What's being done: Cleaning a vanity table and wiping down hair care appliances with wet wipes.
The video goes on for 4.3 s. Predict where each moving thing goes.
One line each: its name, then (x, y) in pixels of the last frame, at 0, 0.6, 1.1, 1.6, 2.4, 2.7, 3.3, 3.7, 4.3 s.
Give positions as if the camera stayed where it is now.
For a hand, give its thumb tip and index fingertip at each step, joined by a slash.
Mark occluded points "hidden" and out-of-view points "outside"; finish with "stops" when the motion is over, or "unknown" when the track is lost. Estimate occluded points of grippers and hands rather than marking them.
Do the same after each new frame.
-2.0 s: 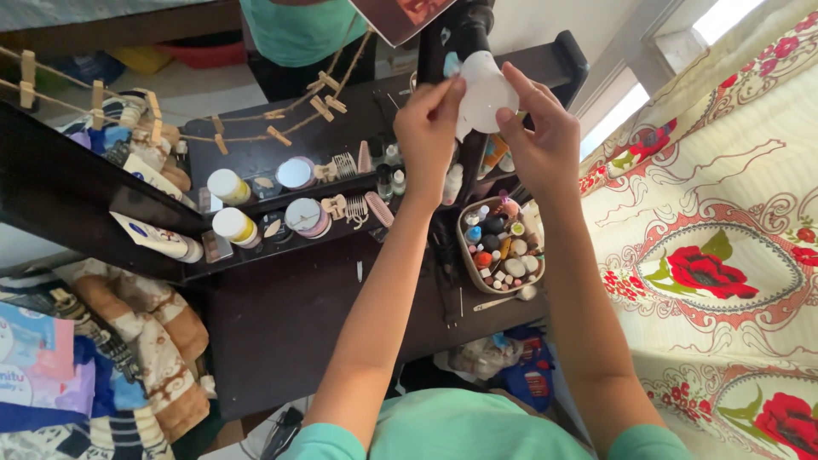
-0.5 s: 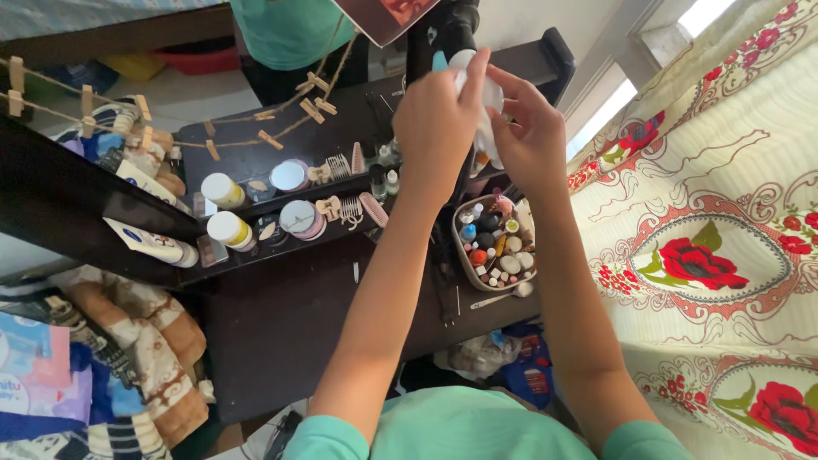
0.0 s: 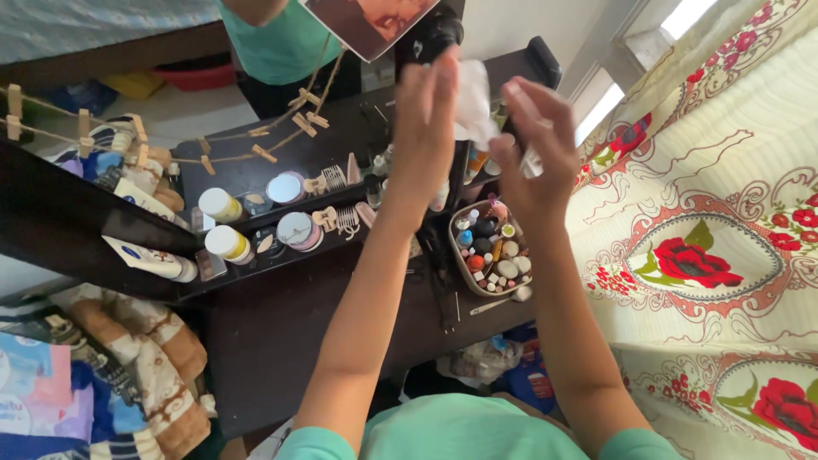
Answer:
white wet wipe: (474, 102) (479, 110) (497, 71) (512, 71) (457, 59) (527, 73) (538, 77) (545, 80) hidden
left hand: (447, 69)/(464, 58) (455, 104)/(473, 106) (455, 103)/(459, 92) (440, 124)/(443, 114) (383, 163)/(399, 156) (382, 168)/(398, 162) (388, 172)/(404, 167) (371, 173)/(386, 167) (375, 178)/(391, 173)
right hand: (499, 126)/(507, 87) (475, 137)/(478, 120) (519, 91)/(494, 79) (520, 93)/(518, 59) (478, 99)/(469, 60) (555, 94)/(530, 73) (536, 57)/(532, 39) (558, 98)/(546, 83) (476, 161)/(467, 147)

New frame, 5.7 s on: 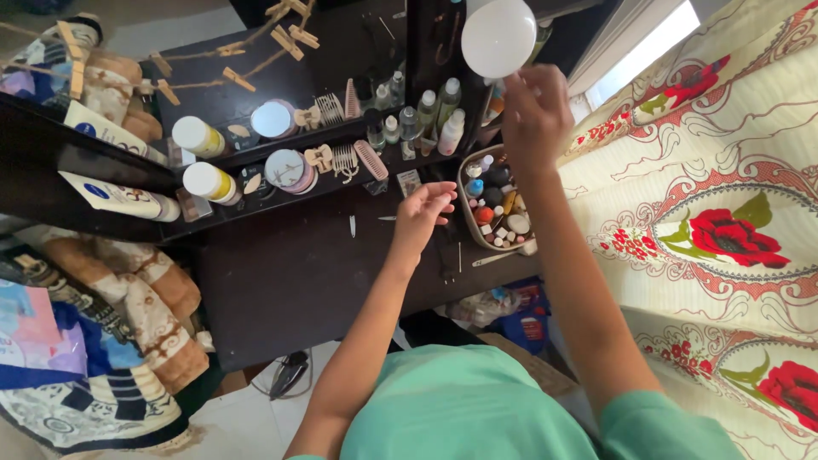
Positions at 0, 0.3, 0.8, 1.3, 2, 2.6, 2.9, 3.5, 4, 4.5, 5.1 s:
white wet wipe: hidden (479, 92) (466, 131) (384, 238) (305, 282) (385, 267) (268, 311) (362, 291) hidden hidden hidden
black corded hair straightener: (446, 240) (446, 240) (446, 240) (446, 240) (446, 240) (446, 240) (446, 240) (446, 240) (446, 240) (399, 176) (299, 278)
left hand: (445, 196)/(453, 186) (434, 202)/(443, 196) (418, 209)/(426, 202) (319, 267)/(325, 262) (266, 321)/(265, 313) (255, 336)/(236, 314) (257, 339)/(240, 312) (257, 335)/(240, 309) (269, 323)/(251, 306) (395, 262)/(393, 252) (388, 307)/(397, 290)
right hand: (512, 89)/(505, 72) (482, 111)/(474, 91) (466, 141)/(459, 135) (396, 240)/(386, 228) (304, 301)/(312, 267) (371, 279)/(391, 255) (269, 335)/(273, 299) (365, 296)/(368, 286) (421, 216)/(451, 204) (442, 227)/(459, 233) (393, 301)/(389, 317)

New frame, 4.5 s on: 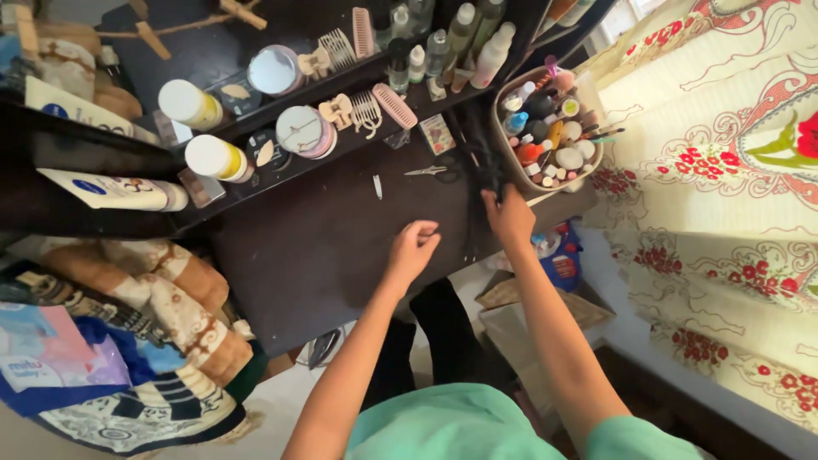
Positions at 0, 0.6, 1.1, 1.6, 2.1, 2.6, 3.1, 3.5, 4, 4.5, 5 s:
white wet wipe: hidden hidden hidden hidden hidden hidden hidden hidden hidden (392, 263) (464, 269)
black corded hair straightener: (483, 160) (412, 244) (293, 308) (204, 319) (263, 307) (334, 262) (421, 219) (522, 196) (357, 236) (360, 206) (379, 182)
left hand: (435, 237)/(430, 226) (432, 286)/(439, 267) (268, 292)/(283, 286) (152, 313)/(162, 302) (226, 292)/(228, 273) (336, 319)/(336, 286) (301, 318)/(310, 325) (261, 293)/(262, 302) (368, 291)/(362, 260) (378, 277)/(364, 251) (398, 254)/(389, 231)
right hand: (483, 191)/(502, 195) (441, 284)/(438, 301) (341, 334)/(347, 318) (386, 335)/(384, 322) (322, 309)/(319, 276) (317, 236)/(334, 234) (448, 177)/(460, 183) (593, 181)/(590, 170) (377, 184)/(390, 183) (397, 259)/(399, 253) (483, 249)/(485, 251)

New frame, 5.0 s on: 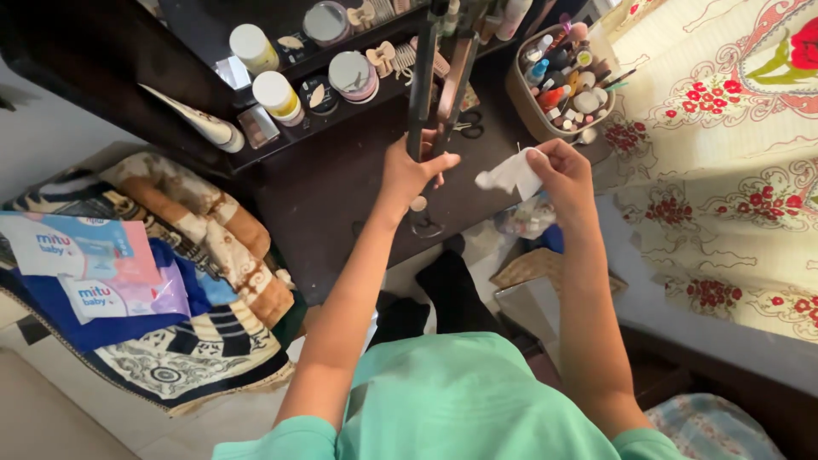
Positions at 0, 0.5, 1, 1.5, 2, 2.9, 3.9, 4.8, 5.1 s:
white wet wipe: (511, 175) (470, 184) (420, 226) (457, 225) (431, 192) (469, 199) (400, 207) (497, 162) (419, 184)
black corded hair straightener: (435, 96) (422, 69) (349, 93) (112, 175) (355, 175) (200, 197) (327, 184) (84, 270) (285, 195)
left hand: (454, 159)/(443, 142) (463, 117)/(445, 111) (400, 115)/(384, 120) (184, 156)/(167, 162) (366, 214)/(342, 194) (249, 196)/(233, 205) (360, 205)/(353, 201) (140, 244)/(127, 252) (317, 210)/(303, 208)
right hand: (530, 152)/(531, 156) (471, 177)/(473, 177) (415, 207)/(416, 191) (466, 223)/(463, 216) (429, 182)/(423, 168) (466, 190)/(460, 177) (385, 194)/(393, 195) (490, 153)/(492, 142) (415, 175)/(418, 165)

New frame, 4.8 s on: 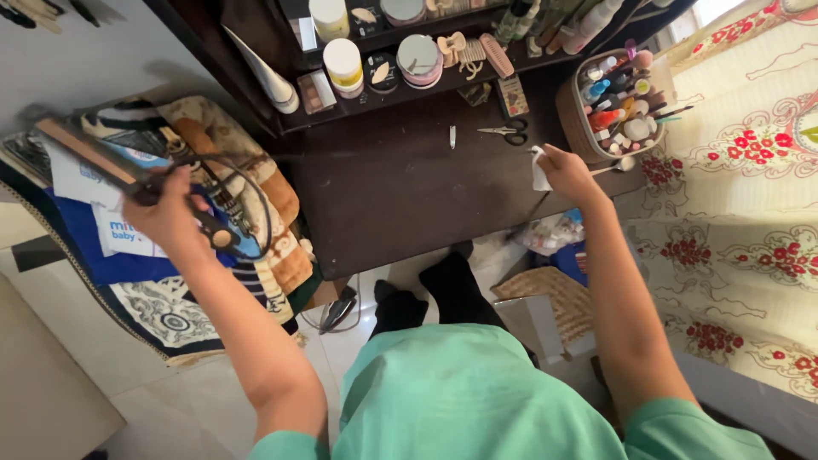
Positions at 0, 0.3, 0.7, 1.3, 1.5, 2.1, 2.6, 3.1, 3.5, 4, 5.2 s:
white wet wipe: (539, 170) (464, 172) (431, 191) (506, 182) (513, 165) (492, 133) (447, 191) (439, 201) (420, 182) (418, 194) (472, 184)
black corded hair straightener: (128, 176) (342, 148) (386, 155) (308, 167) (311, 172) (374, 158) (385, 129) (365, 152) (383, 138) (393, 147) (381, 155)
left hand: (188, 164)/(172, 170) (370, 170)/(355, 166) (414, 166)/(404, 167) (344, 160)/(329, 156) (342, 170)/(329, 167) (393, 162)/(383, 153) (395, 136)/(398, 111) (365, 149)/(371, 126) (395, 158)/(404, 146) (412, 172)/(406, 157) (360, 150)/(376, 136)
right hand: (535, 159)/(538, 149) (463, 163)/(466, 154) (438, 185)/(431, 176) (504, 177)/(506, 171) (514, 161)/(516, 155) (499, 128)/(493, 119) (448, 189)/(438, 152) (447, 209)/(432, 164) (430, 185)/(413, 140) (426, 189)/(419, 137) (486, 182)/(474, 176)

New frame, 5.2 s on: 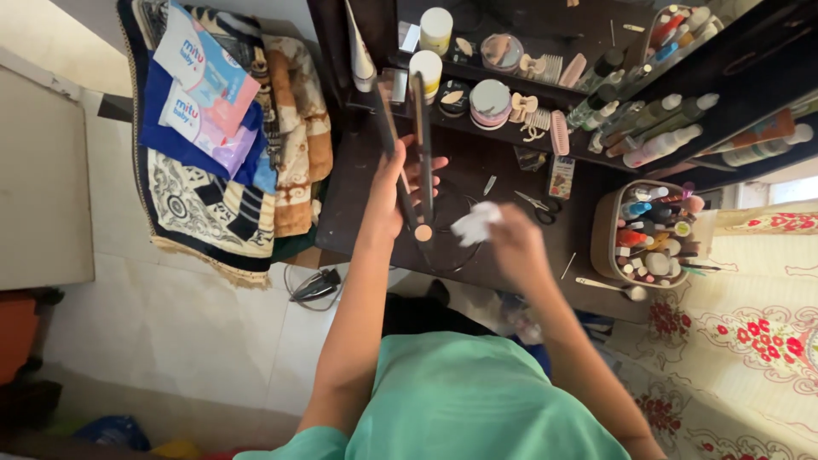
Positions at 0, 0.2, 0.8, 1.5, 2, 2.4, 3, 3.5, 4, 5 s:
white wet wipe: (474, 224) (512, 199) (465, 138) (468, 145) (468, 151) (448, 184) (466, 185) stops
black corded hair straightener: (409, 156) (426, 162) (457, 205) (458, 209) (462, 197) (453, 199) (375, 192) (295, 140) (332, 178) (385, 216)
left hand: (392, 142)/(414, 138) (401, 152)/(434, 153) (406, 189)/(453, 169) (468, 245)/(461, 174) (456, 246)/(454, 176) (453, 238)/(428, 179) (394, 213)/(391, 202) (312, 156)/(319, 145) (331, 206)/(348, 207) (390, 246)/(385, 249)
right hand: (488, 228)/(480, 217) (526, 192)/(506, 178) (467, 188)/(449, 161) (472, 184)/(457, 153) (477, 147)/(466, 132) (449, 208)/(441, 196) (461, 182)/(460, 161) (439, 264)/(439, 262) (477, 231)/(481, 220) (495, 192)/(493, 178)

